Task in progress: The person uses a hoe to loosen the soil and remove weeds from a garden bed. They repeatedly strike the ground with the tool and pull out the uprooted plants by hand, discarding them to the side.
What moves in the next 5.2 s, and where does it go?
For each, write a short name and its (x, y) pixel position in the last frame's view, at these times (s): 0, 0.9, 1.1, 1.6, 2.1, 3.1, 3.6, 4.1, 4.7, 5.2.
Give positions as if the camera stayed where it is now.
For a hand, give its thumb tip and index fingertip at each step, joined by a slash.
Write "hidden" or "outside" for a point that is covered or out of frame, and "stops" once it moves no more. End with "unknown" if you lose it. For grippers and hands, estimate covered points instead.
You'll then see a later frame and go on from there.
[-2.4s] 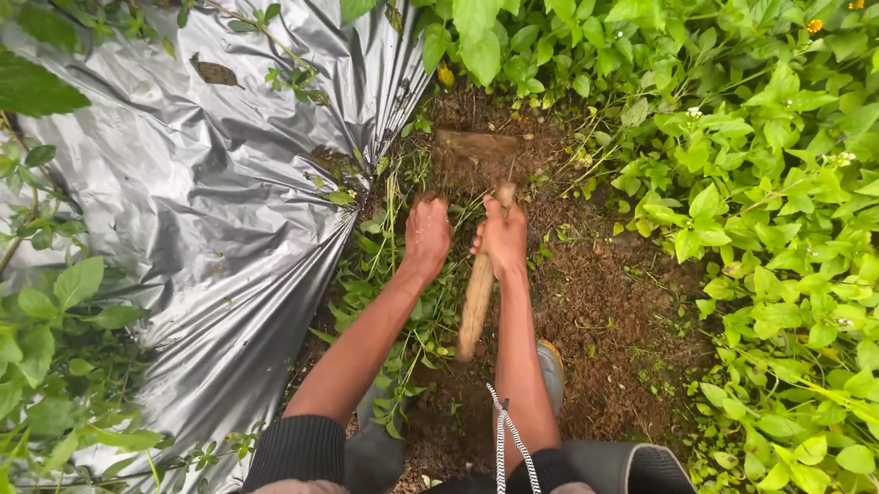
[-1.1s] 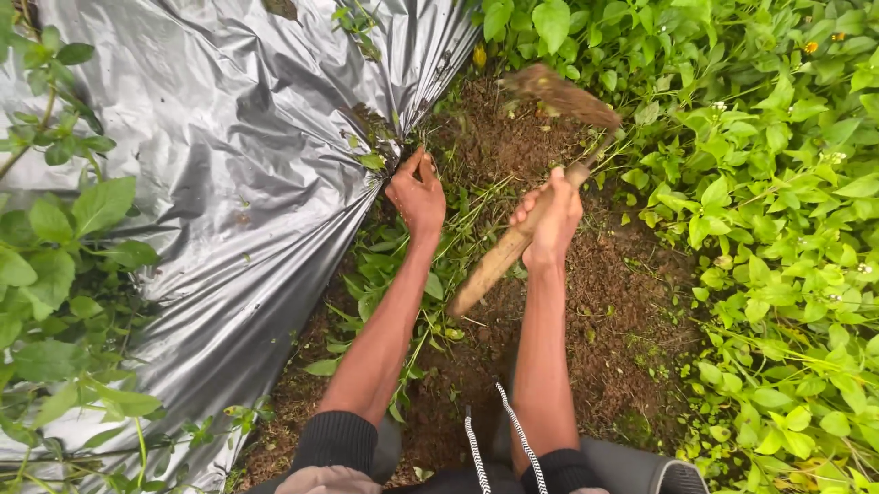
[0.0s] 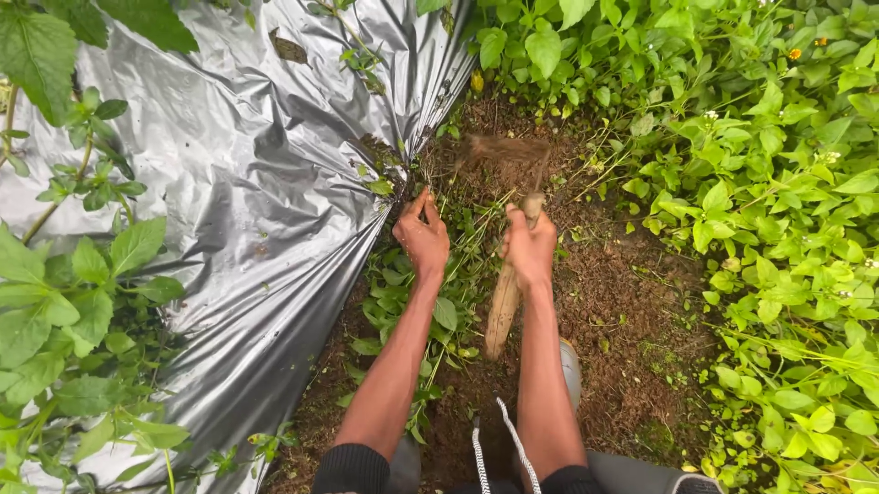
hand hoe with wooden handle: (522, 236) (543, 234) (544, 237) (519, 230) (527, 239) (535, 289) (476, 355) (492, 441) outside outside
large bunch of uprooted leafy weeds: (419, 288) (419, 288) (419, 288) (419, 288) (415, 296) (409, 314) (405, 334) (433, 360) (474, 370) (478, 424)
left hand: (432, 203)/(430, 191) (469, 257)/(465, 243) (461, 242)/(457, 234) (471, 216)/(468, 206) (483, 256)/(491, 244) (482, 273)/(463, 230) (471, 295)/(446, 290) (493, 313)/(455, 290) (478, 338)/(408, 321) (470, 371)/(431, 452)
right hand: (512, 211)/(507, 220) (534, 208)/(528, 213) (535, 211)/(530, 217) (508, 206)/(503, 211) (512, 218)/(513, 223) (540, 254)/(535, 270) (496, 311)/(480, 326) (488, 379)/(466, 392) (579, 433)/(564, 486) outside

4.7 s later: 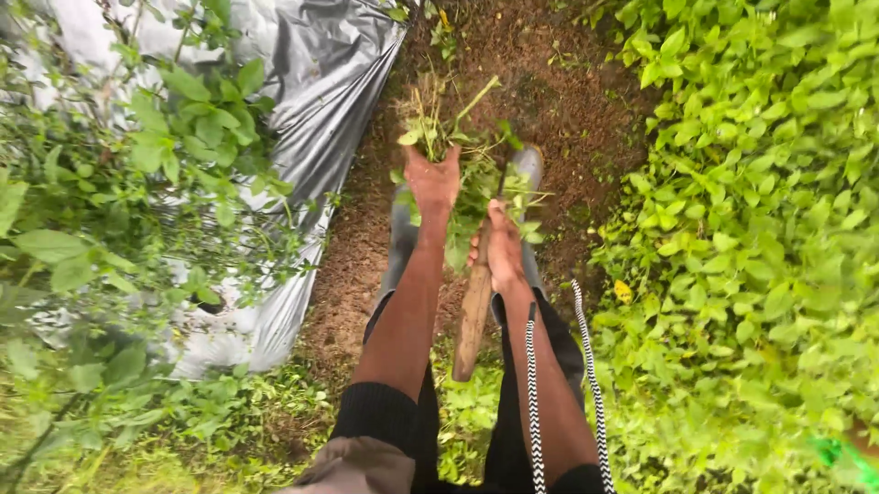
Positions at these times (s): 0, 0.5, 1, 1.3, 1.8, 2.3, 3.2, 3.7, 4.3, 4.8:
hand hoe with wooden handle: (488, 247) (451, 294) (479, 356) (482, 425) outside outside outside (459, 489) outside outside
large bunch of uprooted leafy weeds: (460, 165) (451, 202) (469, 241) (477, 316) (442, 418) (405, 418) (465, 395) stops
left hand: (454, 148)/(411, 133) (433, 171)/(416, 203) (480, 239)/(457, 255) (513, 327)/(483, 324) (494, 478)/(472, 440) (453, 474)/(450, 449) outside/(516, 466) (499, 455)/(501, 443) (437, 447)/(440, 437) (469, 411)/(470, 394)
right hand: (490, 202)/(481, 225) (464, 255)/(451, 270) (503, 327)/(485, 328) (510, 410)/(490, 402) outside/(445, 484) outside outside (473, 484)/(471, 477) outside outside

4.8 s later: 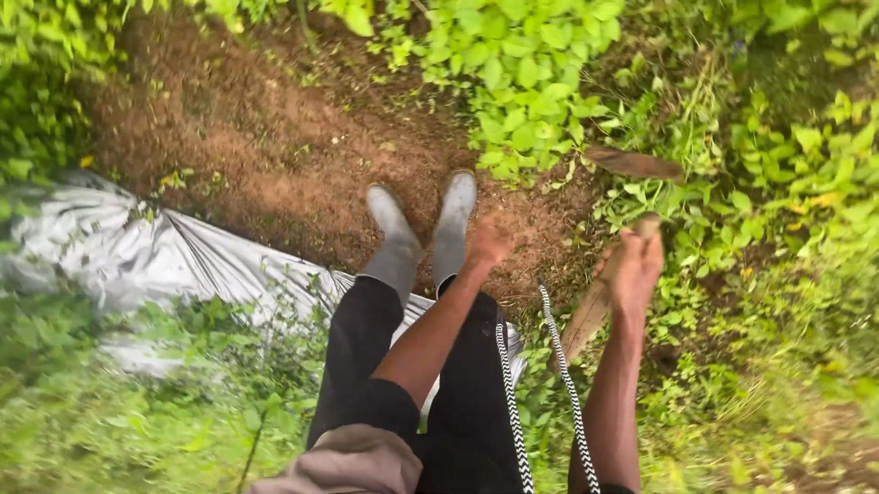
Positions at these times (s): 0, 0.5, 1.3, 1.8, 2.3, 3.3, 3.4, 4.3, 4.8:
hand hoe with wooden handle: (621, 261) (376, 217) (205, 197) (112, 79) (154, 67) (162, 77) (162, 78) (154, 84) (149, 80)
left hand: (513, 232)/(507, 221) (382, 230)/(380, 227) (311, 239)/(313, 235) (266, 163)/(273, 166) (154, 70)/(145, 63) (147, 74)/(156, 80) (151, 77)/(163, 82) (155, 81)/(164, 82) (142, 84)/(149, 92)
right hand: (629, 231)/(628, 227) (352, 206)/(361, 181) (196, 200)/(196, 190) (104, 85)/(107, 79) (145, 64)/(148, 63) (150, 74)/(157, 73) (153, 80)/(158, 76) (143, 80)/(147, 81) (138, 74)/(139, 72)

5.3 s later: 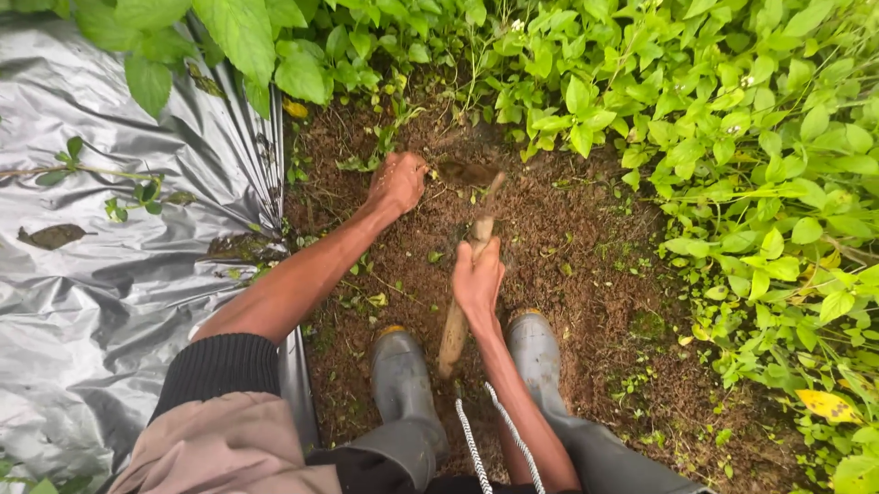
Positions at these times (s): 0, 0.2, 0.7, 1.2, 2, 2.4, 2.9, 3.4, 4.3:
hand hoe with wooden handle: (477, 254) (485, 244) (484, 241) (491, 256) (493, 236) (469, 202) (426, 179) (429, 158) (406, 168)
small thin weed sprig: (382, 143) (383, 143) (388, 156) (378, 154) (353, 214) (308, 176) hidden hidden hidden
small clump of broad-leaved weeds: hidden hidden hidden hidden hidden hidden hidden (278, 74) (335, 245)
left hand: (426, 173)/(423, 189) (419, 187)/(425, 199) (413, 194)/(417, 203) (407, 189)/(414, 204) (388, 269)/(388, 271) (357, 212)/(364, 205) (400, 173)/(400, 179) (340, 111)/(334, 93) (366, 150)/(347, 137)
right hand: (467, 248)/(470, 246) (479, 232)/(479, 225) (480, 231)/(481, 225) (486, 239)/(486, 234) (488, 211)/(486, 215) (464, 174)/(466, 178) (417, 150)/(422, 164) (417, 130)/(423, 143) (393, 136)/(400, 151)

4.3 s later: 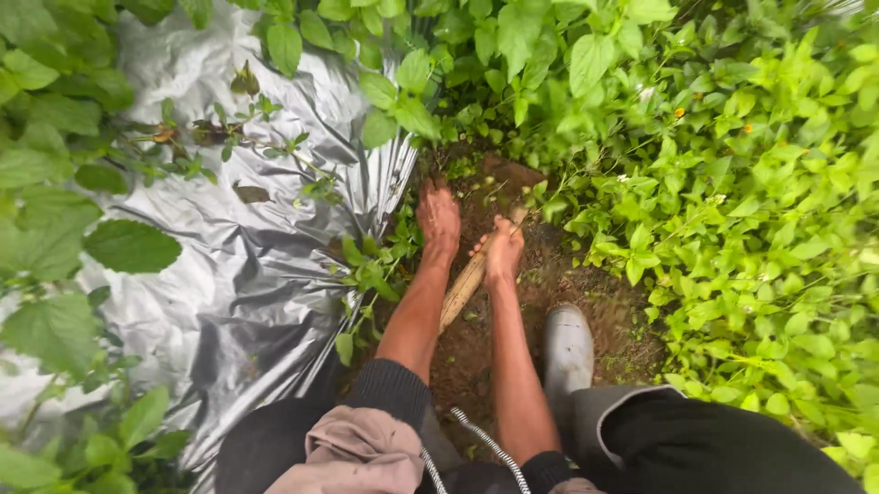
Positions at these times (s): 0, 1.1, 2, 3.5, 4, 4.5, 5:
hand hoe with wooden handle: (497, 242) (511, 234) (510, 234) (510, 240) (509, 239) (511, 234) (509, 216)
left hand: (452, 210)/(443, 194) (463, 182)/(447, 179) (468, 185)/(467, 185) (463, 196)/(464, 198) (459, 196)/(459, 196) (453, 189)/(437, 178) (447, 195)/(445, 195)
right hand: (499, 215)/(496, 227) (502, 215)/(501, 224) (504, 216)/(502, 226) (504, 231)/(504, 234) (506, 227)/(504, 233) (509, 214)/(506, 224) (506, 190)/(502, 204)

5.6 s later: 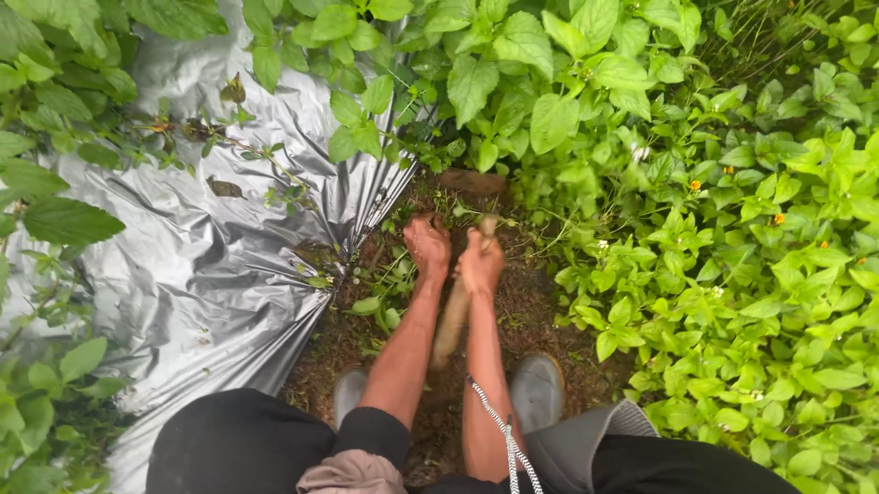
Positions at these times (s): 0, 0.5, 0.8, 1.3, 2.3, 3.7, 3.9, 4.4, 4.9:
hand hoe with wooden handle: (475, 258) (479, 259) (472, 260) (483, 264) (485, 274) (487, 279) (489, 277) (483, 281) (484, 282)
left hand: (442, 225)/(447, 225) (442, 227)/(448, 229) (443, 228)/(449, 231) (446, 231)/(453, 234) (449, 238)/(456, 240) (463, 239)/(457, 241) (462, 241)/(463, 244) (448, 240)/(451, 240) (444, 250)/(451, 254)
right hand: (474, 233)/(471, 245) (476, 247)/(468, 255) (465, 240)/(457, 247) (482, 244)/(481, 245) (482, 257)/(482, 255) (488, 257)/(482, 266) (490, 251)/(485, 262) (483, 255)/(480, 267) (479, 258)/(474, 271)

